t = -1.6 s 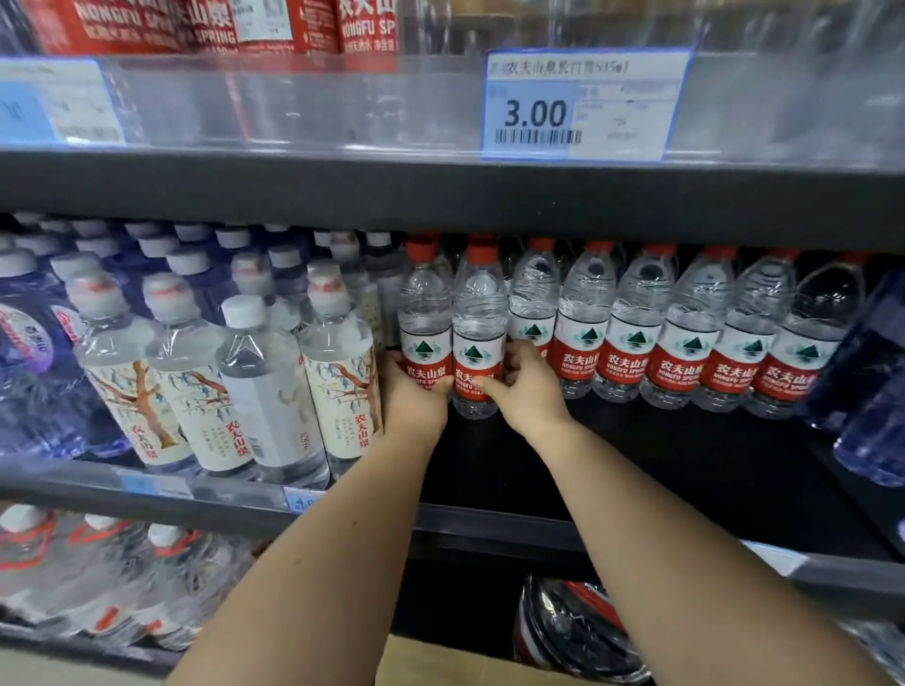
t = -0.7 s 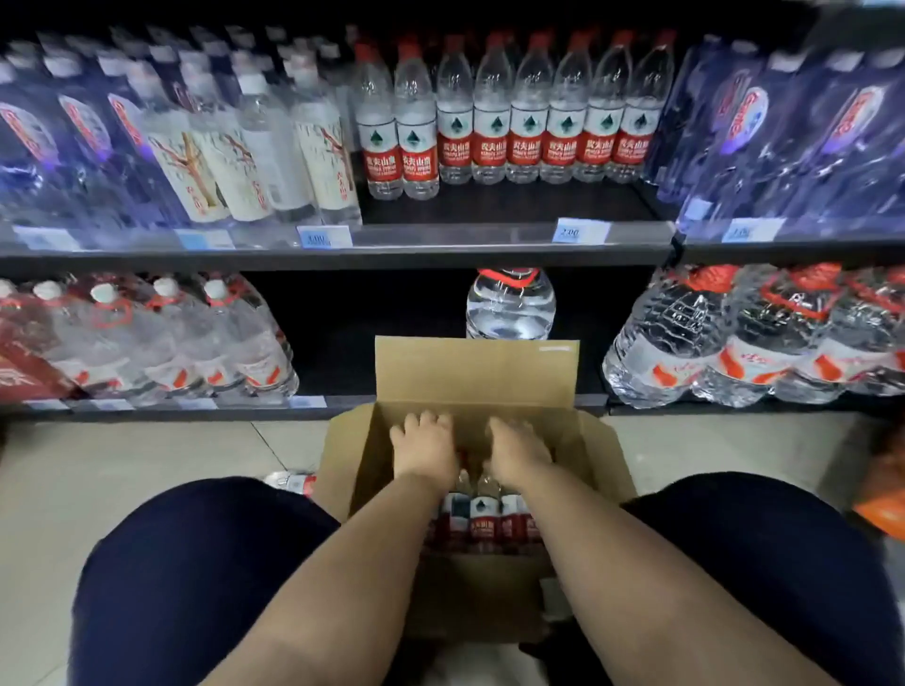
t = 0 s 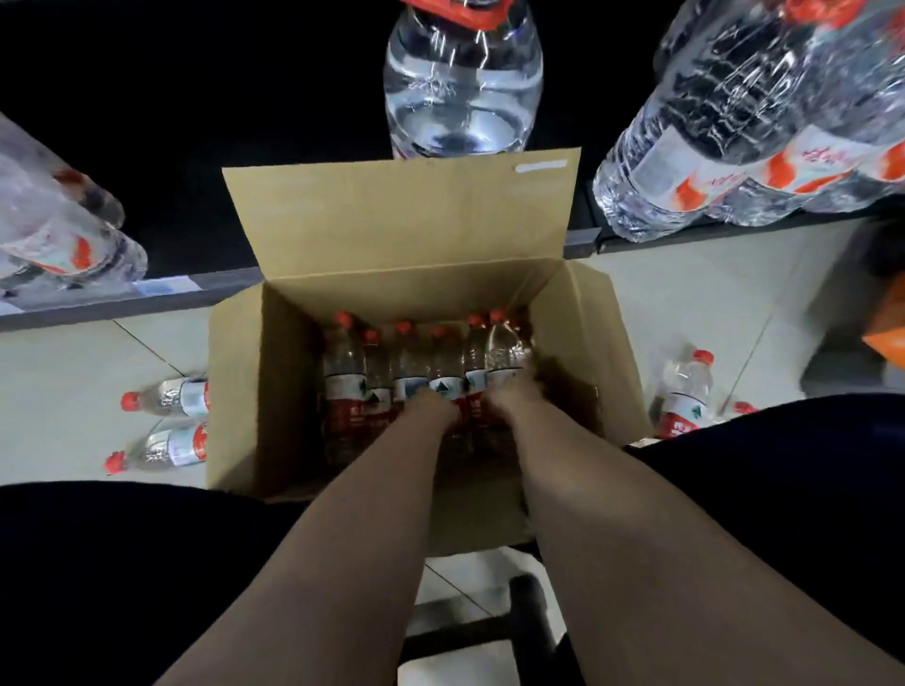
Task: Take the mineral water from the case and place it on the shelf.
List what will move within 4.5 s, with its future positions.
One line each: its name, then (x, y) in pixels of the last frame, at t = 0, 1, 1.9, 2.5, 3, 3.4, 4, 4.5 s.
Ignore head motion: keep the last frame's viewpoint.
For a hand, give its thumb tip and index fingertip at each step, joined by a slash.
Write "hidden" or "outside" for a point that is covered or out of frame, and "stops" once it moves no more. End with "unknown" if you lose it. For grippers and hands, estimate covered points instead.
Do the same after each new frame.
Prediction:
red-capped mineral water bottle: (445, 379) (446, 390) (449, 384) (403, 260) outside outside outside outside
red-capped mineral water bottle: (506, 368) (509, 380) (507, 383) (547, 250) outside outside outside outside
left hand: (456, 411)/(432, 402) (483, 426)/(448, 431) (471, 404)/(458, 406) (497, 445)/(479, 405) unknown
right hand: (486, 379)/(512, 370) (475, 410)/(527, 399) (488, 405)/(496, 404) (494, 397)/(564, 333) unknown

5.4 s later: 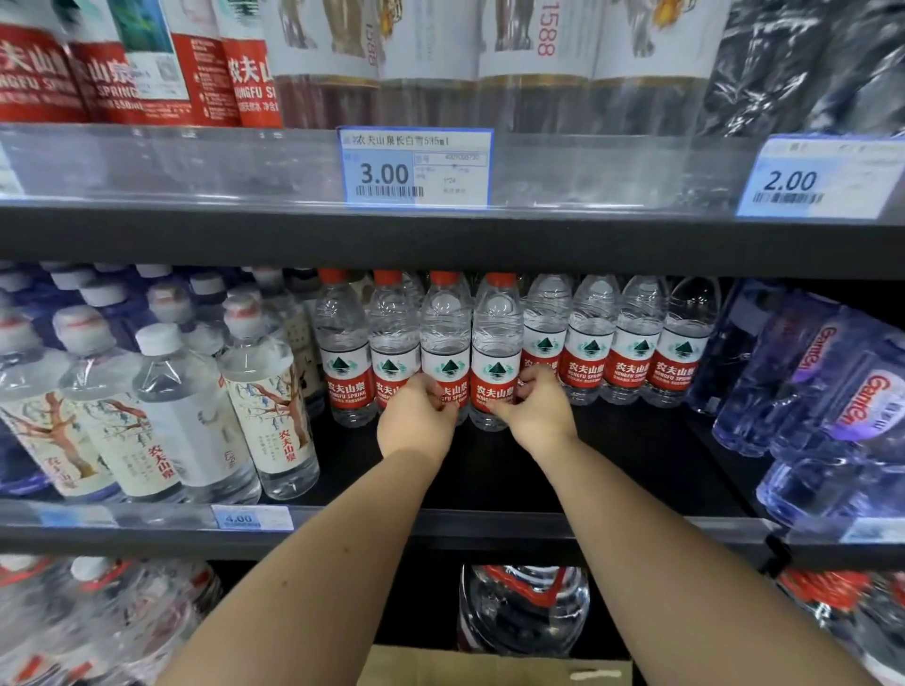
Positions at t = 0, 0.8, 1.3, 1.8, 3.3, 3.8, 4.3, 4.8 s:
red-capped mineral water bottle: outside outside outside outside outside outside outside (452, 478)
red-capped mineral water bottle: outside outside outside outside outside outside outside (622, 570)
left hand: (451, 404)/(440, 396) outside/(465, 613) outside outside outside outside outside (512, 586)/(427, 486)
right hand: (487, 402)/(515, 377) outside outside outside outside outside outside (631, 393)/(740, 443)

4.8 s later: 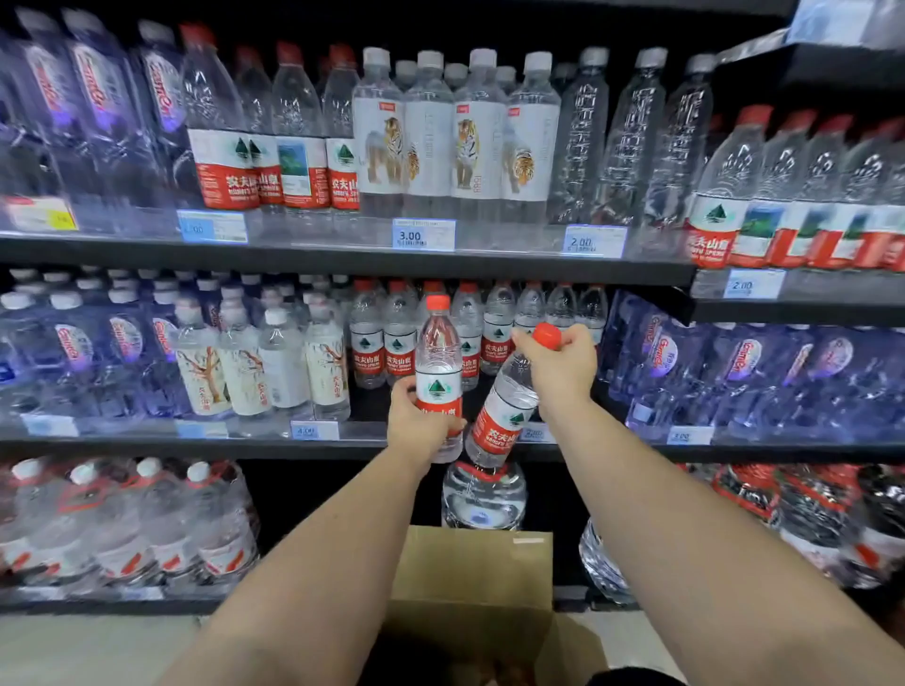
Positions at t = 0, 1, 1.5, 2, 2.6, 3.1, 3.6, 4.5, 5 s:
red-capped mineral water bottle: (438, 379) (467, 361) (510, 346) (502, 337) (497, 337) stops
red-capped mineral water bottle: (509, 399) (502, 357) (545, 354) (536, 341) (532, 341) stops
left hand: (467, 425)/(426, 384) (476, 397)/(453, 369) (519, 377)/(495, 360) (508, 368)/(485, 352) (494, 367)/(481, 361) (485, 372)/(485, 362) (439, 548)/(437, 525) outside outside
right hand: (513, 327)/(553, 345) (483, 385)/(509, 364) (525, 385)/(552, 364) (515, 370)/(542, 350) (515, 369)/(540, 351) (518, 378)/(533, 358) (475, 568)/(472, 537) outside outside

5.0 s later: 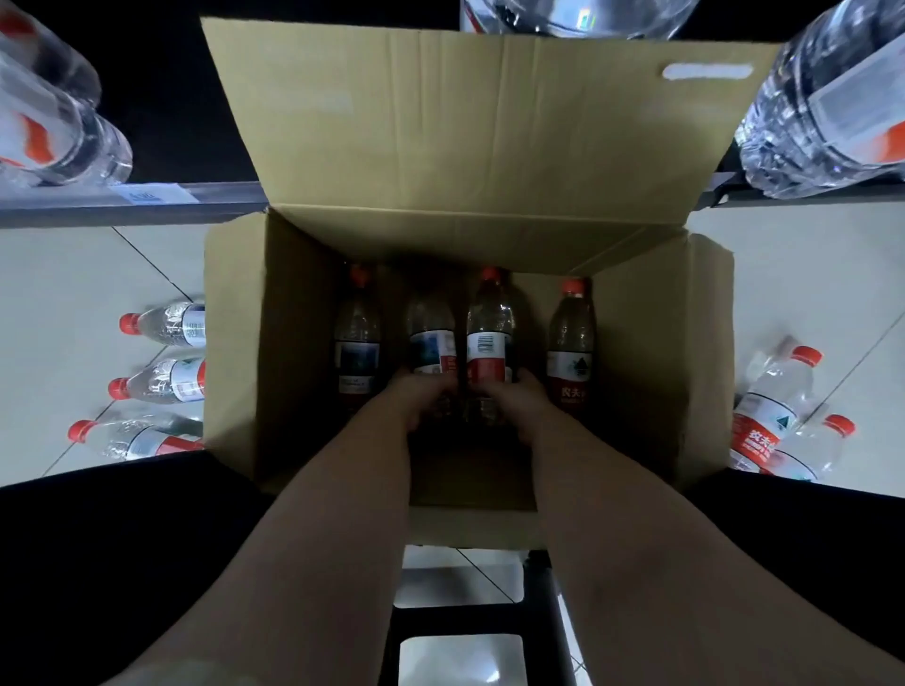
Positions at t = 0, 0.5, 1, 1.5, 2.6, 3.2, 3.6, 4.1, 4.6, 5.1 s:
red-capped mineral water bottle: (431, 347) (412, 444) hidden hidden hidden hidden hidden hidden hidden hidden
red-capped mineral water bottle: (489, 347) (509, 408) hidden hidden hidden hidden hidden hidden hidden hidden
left hand: (464, 384)/(438, 377) (461, 430)/(470, 413) unknown
right hand: (466, 380)/(498, 368) (514, 364)/(475, 387) unknown

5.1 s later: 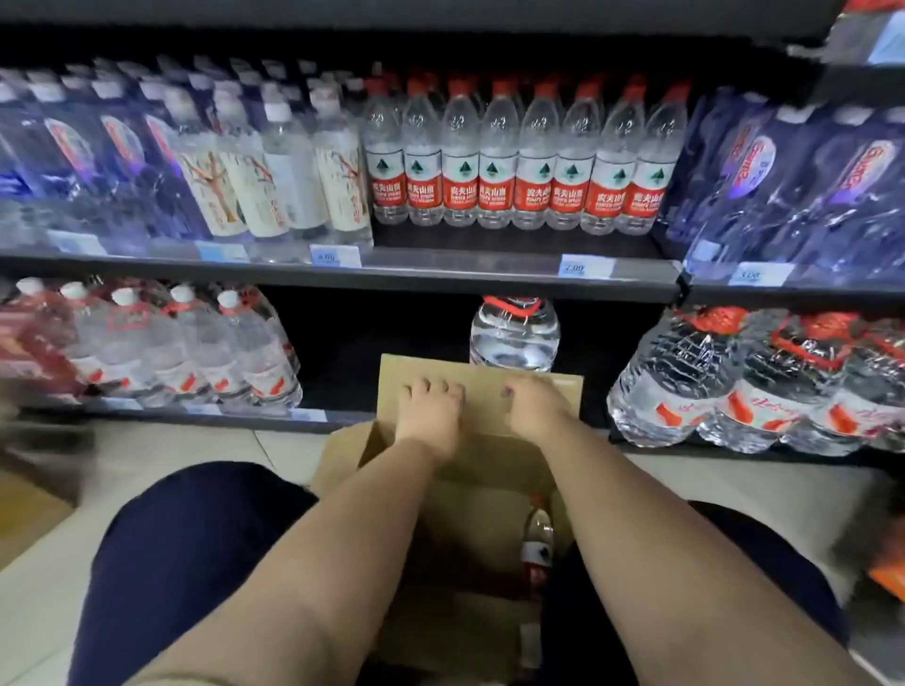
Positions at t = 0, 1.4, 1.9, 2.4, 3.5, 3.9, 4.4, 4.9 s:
red-capped mineral water bottle: hidden (408, 521) (419, 531) (443, 503) (412, 200) (414, 154) (398, 175) (399, 173)
red-capped mineral water bottle: (537, 547) (509, 538) (478, 535) (488, 508) (481, 202) (474, 146) (447, 168) (437, 163)
left hand: (451, 421)/(457, 396) (416, 553)/(390, 531) (444, 557)/(418, 558) (471, 525)/(433, 514) (448, 216)/(404, 202) (447, 182)/(405, 157) (426, 206)/(383, 181) (422, 214)/(372, 187)
right hand: (509, 414)/(503, 396) (495, 557)/(528, 538) (463, 563)/(472, 562) (484, 523)/(483, 522) (468, 210)/(477, 227) (460, 198)/(489, 156) (442, 215)/(460, 173) (434, 208)/(455, 169)

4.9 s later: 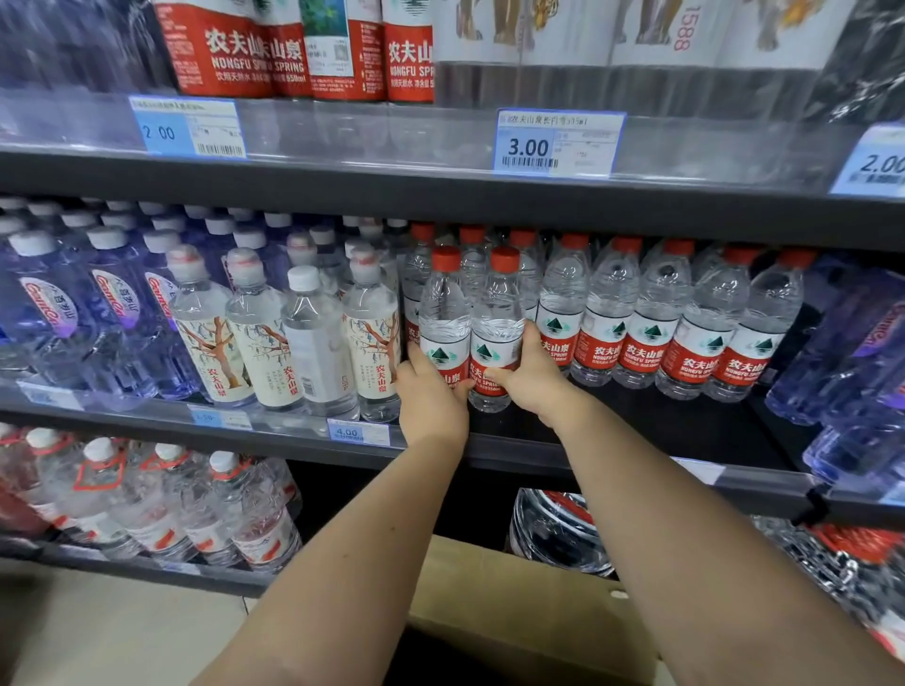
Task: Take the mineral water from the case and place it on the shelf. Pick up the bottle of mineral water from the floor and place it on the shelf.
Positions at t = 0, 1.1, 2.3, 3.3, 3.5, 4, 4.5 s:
red-capped mineral water bottle: (444, 330) (422, 314) hidden hidden hidden hidden hidden
red-capped mineral water bottle: (496, 332) (470, 325) hidden hidden hidden hidden hidden
left hand: (469, 378)/(409, 342) (427, 403)/(438, 364) outside outside outside outside outside
right hand: (484, 372)/(510, 320) (468, 370)/(487, 341) outside outside outside outside outside

